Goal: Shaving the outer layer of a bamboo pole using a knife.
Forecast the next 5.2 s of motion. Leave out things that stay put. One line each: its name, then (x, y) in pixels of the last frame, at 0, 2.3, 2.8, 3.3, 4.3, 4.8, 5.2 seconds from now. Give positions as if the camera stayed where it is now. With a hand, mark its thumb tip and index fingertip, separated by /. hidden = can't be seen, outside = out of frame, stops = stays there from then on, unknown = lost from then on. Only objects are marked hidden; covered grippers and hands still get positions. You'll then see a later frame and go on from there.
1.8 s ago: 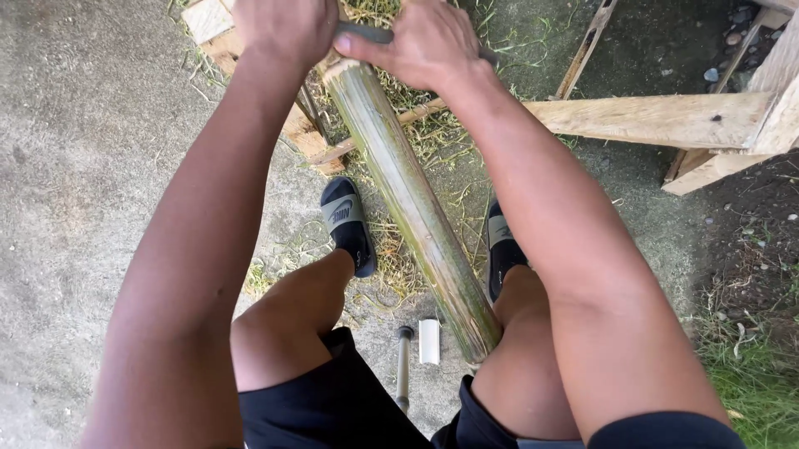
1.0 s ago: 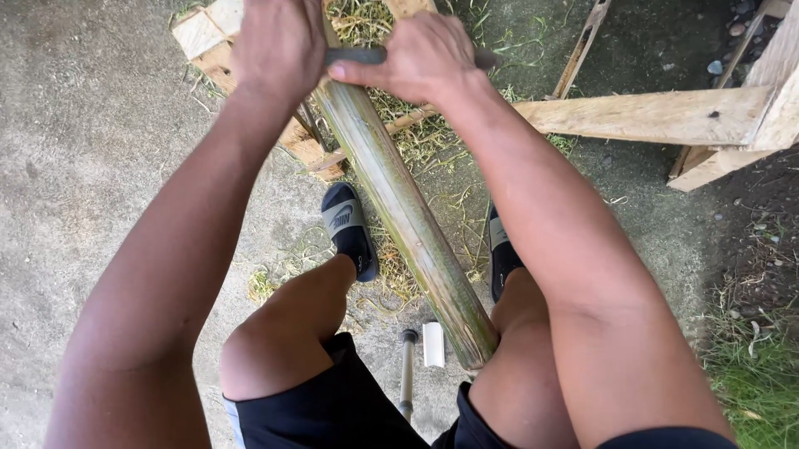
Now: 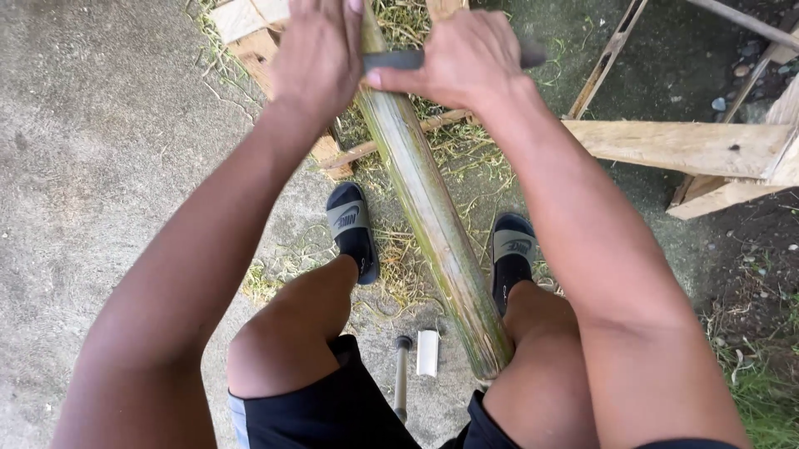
green bamboo pole: (393, 125) (393, 125) (397, 143) (403, 135) (379, 139) (384, 143) (384, 136)
long knife with dark handle: (412, 60) (497, 69) outside (441, 29) (451, 46) (457, 51) (454, 52)
right hand: (372, 80)/(432, 14) outside/(483, 42) outside/(550, 24) (416, 64)/(496, 60) (433, 64)/(503, 49) (425, 91)/(504, 33) (424, 97)/(506, 46)

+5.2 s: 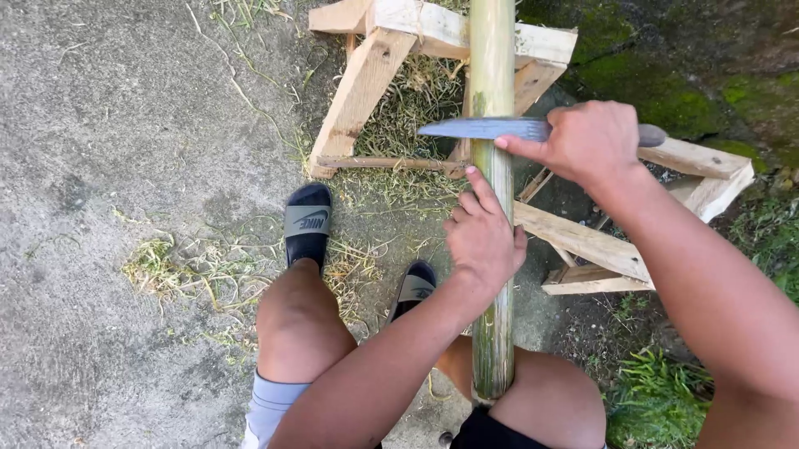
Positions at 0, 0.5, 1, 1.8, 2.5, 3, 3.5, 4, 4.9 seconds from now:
green bamboo pole: (493, 168) (497, 168) (497, 169) (490, 172) (491, 169) (494, 167) (494, 168) (492, 168) (516, 122)
long knife with dark handle: (534, 130) (539, 118) (558, 97) (530, 149) (530, 142) (531, 139) (547, 114) (544, 114) (592, 201)
left hand: (518, 232)/(464, 170) (520, 232)/(467, 172) (519, 232)/(468, 171) (517, 220)/(457, 168) (518, 219)/(459, 169) (520, 220)/(462, 170) (521, 220)/(461, 170) (519, 219)/(460, 168) (547, 204)/(478, 135)
right hand: (500, 148)/(564, 144) (507, 134)/(579, 123) (528, 109)/(580, 128) (500, 164)/(554, 143) (498, 162)/(558, 145) (497, 162)/(558, 149) (511, 143)/(568, 134) (512, 140)/(567, 135) (565, 228)/(594, 203)

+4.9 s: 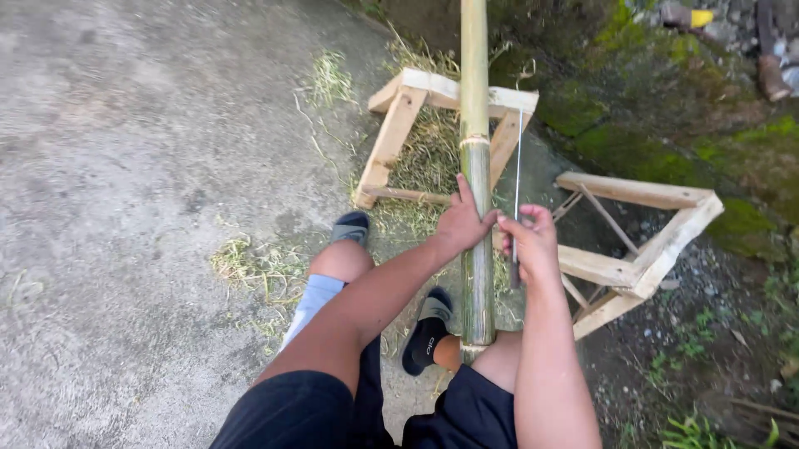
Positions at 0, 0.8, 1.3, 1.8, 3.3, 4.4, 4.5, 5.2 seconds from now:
green bamboo pole: (476, 168) (475, 188) (479, 181) (477, 182) (468, 190) (462, 190) stops
long knife with dark handle: (517, 202) (522, 199) (514, 194) (513, 191) (514, 200) (510, 199) (509, 198) (499, 195)
left hand: (497, 213)/(454, 173) (494, 279)/(459, 225) (502, 271)/(462, 225) (497, 236)/(458, 215) (478, 151)/(457, 163) (473, 151)/(451, 167) (473, 151)/(450, 166) (473, 150)/(445, 163)
right hand: (502, 217)/(521, 207) (503, 223)/(523, 208) (498, 217)/(507, 205) (494, 215)/(504, 202) (513, 228)/(521, 219) (507, 216)/(512, 215) (507, 216)/(511, 215) (496, 211)/(501, 207)

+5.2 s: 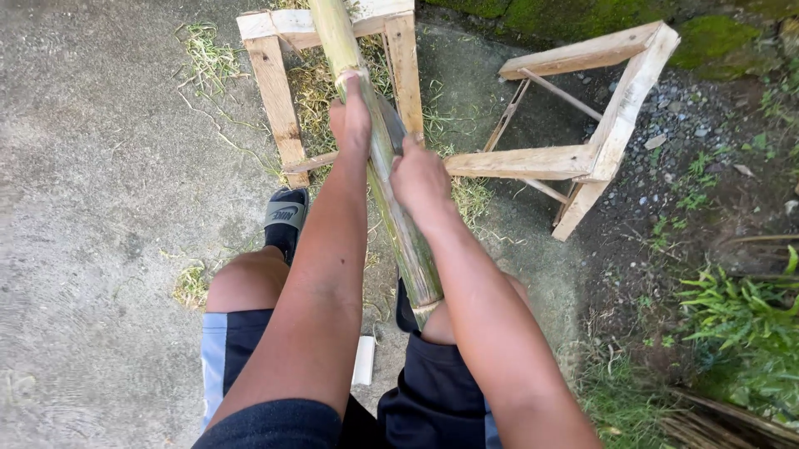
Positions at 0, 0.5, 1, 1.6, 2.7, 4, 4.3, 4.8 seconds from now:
green bamboo pole: (371, 127) (379, 128) (370, 136) (375, 136) (381, 138) (372, 141) stops
long knife with dark handle: (397, 132) (419, 113) (407, 140) (417, 147) (389, 117) (414, 171) (402, 166) (396, 163)
left hand: (357, 76)/(341, 103) (352, 82)/(364, 107) (369, 96)/(365, 109) (380, 107)/(368, 124) (383, 111)/(378, 115) (378, 111)/(362, 112) (375, 115)/(363, 113) (372, 116)/(363, 115)
right hand: (399, 156)/(408, 145) (423, 146)/(437, 145) (411, 158)/(437, 176) (425, 166)/(446, 190) (394, 134)/(430, 121) (429, 183)/(407, 195) (418, 178)/(393, 186) (410, 175)/(385, 183)

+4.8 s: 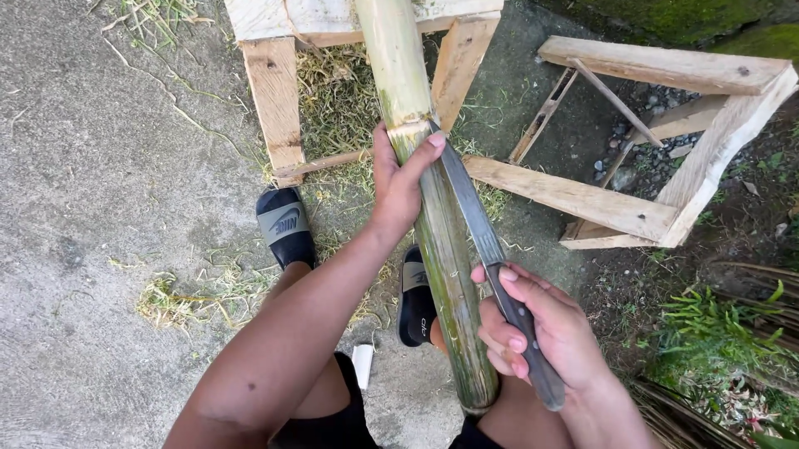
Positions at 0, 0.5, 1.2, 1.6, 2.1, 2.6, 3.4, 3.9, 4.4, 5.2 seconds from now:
long knife with dark handle: (488, 247) (476, 236) (484, 256) (488, 257) (487, 256) (486, 257) (484, 254) (487, 261) (490, 248) (488, 252)
right hand: (514, 275)/(473, 277) (490, 254)/(458, 261) (503, 280)/(469, 285) (507, 280)/(474, 287) (504, 280)/(472, 288) (505, 284)/(475, 290) (497, 279)/(469, 291) (506, 279)/(473, 291) (508, 275)/(475, 287) (501, 274)/(473, 288)

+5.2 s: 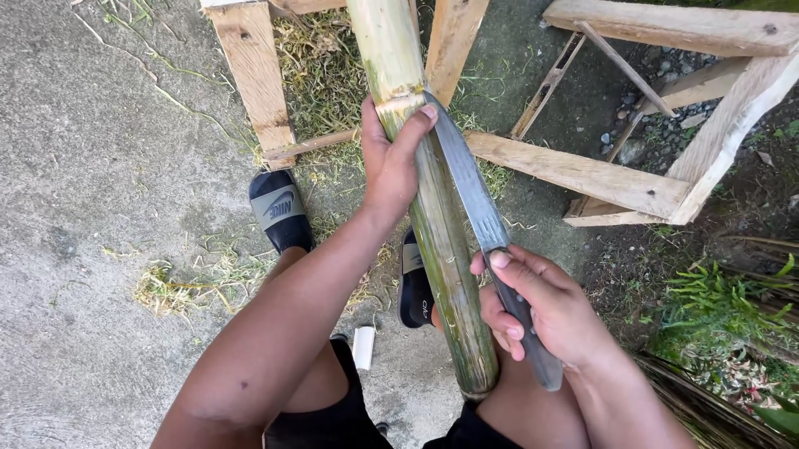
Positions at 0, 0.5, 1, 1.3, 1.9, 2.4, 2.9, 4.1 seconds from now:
long knife with dark handle: (489, 231) (488, 230) (477, 229) (484, 236) (481, 232) (485, 236) (480, 230) (497, 181)
left hand: (425, 110)/(402, 85) (425, 110)/(404, 89) (425, 103)/(406, 88) (431, 111)/(409, 91) (427, 109)/(408, 90) (427, 109)/(405, 89) (423, 104)/(407, 89) (431, 139)/(393, 121)
right hand: (503, 255)/(473, 270) (505, 256)/(476, 272) (493, 250)/(462, 266) (496, 263)/(467, 276) (490, 259)/(466, 273) (498, 261)/(469, 276) (489, 258)/(463, 273) (463, 226)/(479, 223)

